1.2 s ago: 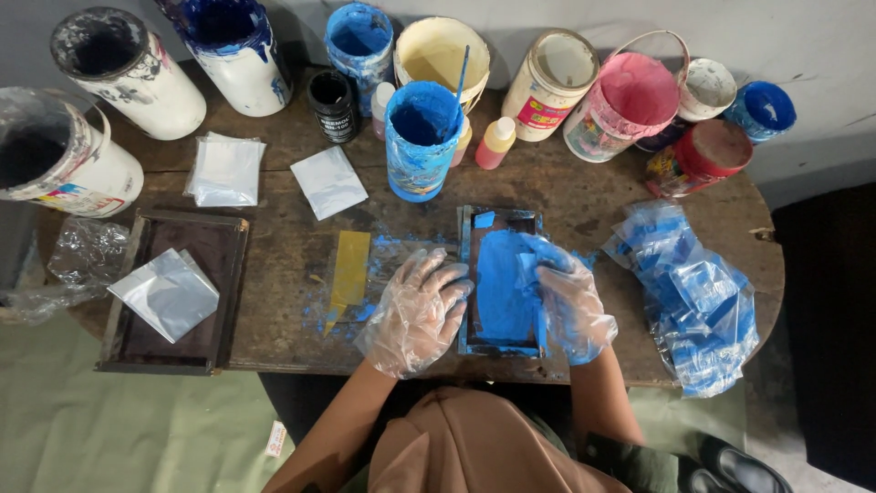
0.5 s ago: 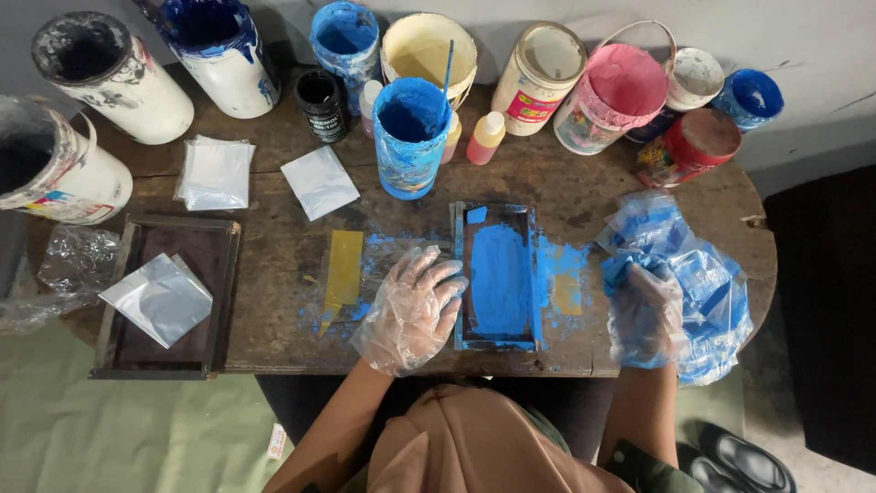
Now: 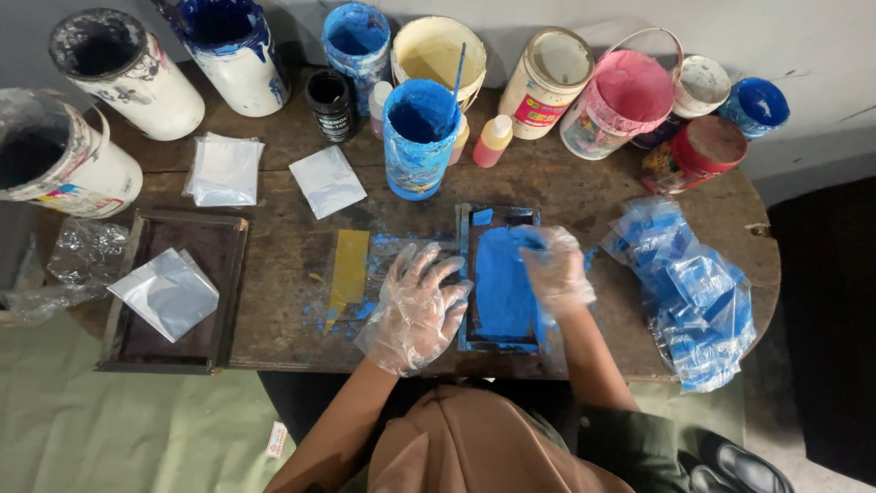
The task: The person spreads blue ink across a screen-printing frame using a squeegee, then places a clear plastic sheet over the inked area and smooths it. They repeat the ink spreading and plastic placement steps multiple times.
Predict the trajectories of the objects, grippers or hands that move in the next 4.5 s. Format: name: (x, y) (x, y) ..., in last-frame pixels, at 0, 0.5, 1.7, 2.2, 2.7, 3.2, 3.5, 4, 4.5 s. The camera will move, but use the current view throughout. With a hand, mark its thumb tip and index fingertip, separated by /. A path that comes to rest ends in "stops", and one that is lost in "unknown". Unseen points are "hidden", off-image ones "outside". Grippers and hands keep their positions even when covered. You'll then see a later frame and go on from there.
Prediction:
small blue ink-covered squeegee: (527, 242) (502, 244) (503, 314) (552, 298) (532, 267) (502, 245) (502, 288) (502, 317) (521, 302)
right hand: (517, 248)/(520, 231) (494, 246)/(499, 240) (490, 318)/(501, 312) (551, 297)/(563, 299) (521, 270)/(527, 264) (494, 257)/(498, 253) (493, 300)/(494, 293) (497, 328)/(496, 323) (513, 313)/(511, 299)

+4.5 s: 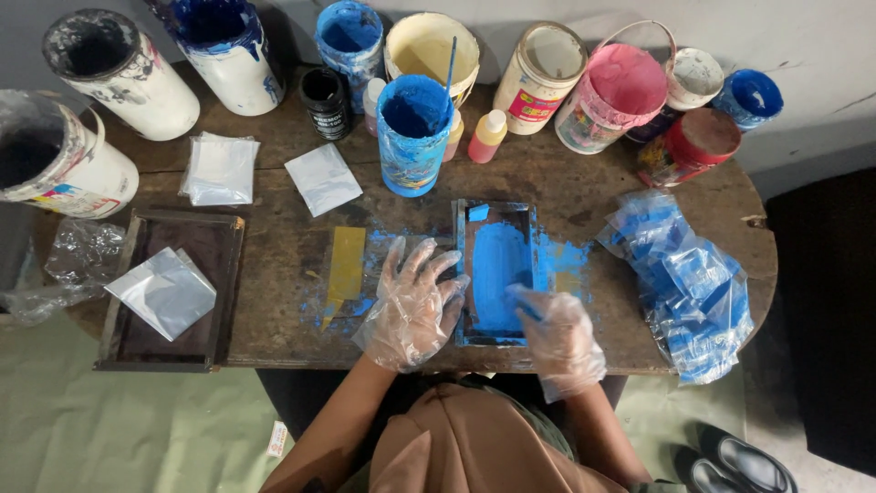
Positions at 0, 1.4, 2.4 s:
left hand: (462, 298)/(464, 283) (453, 288)/(458, 269) (368, 211)/(353, 179)
right hand: (512, 308)/(509, 294) (555, 267)/(581, 267) (528, 235)/(546, 238)

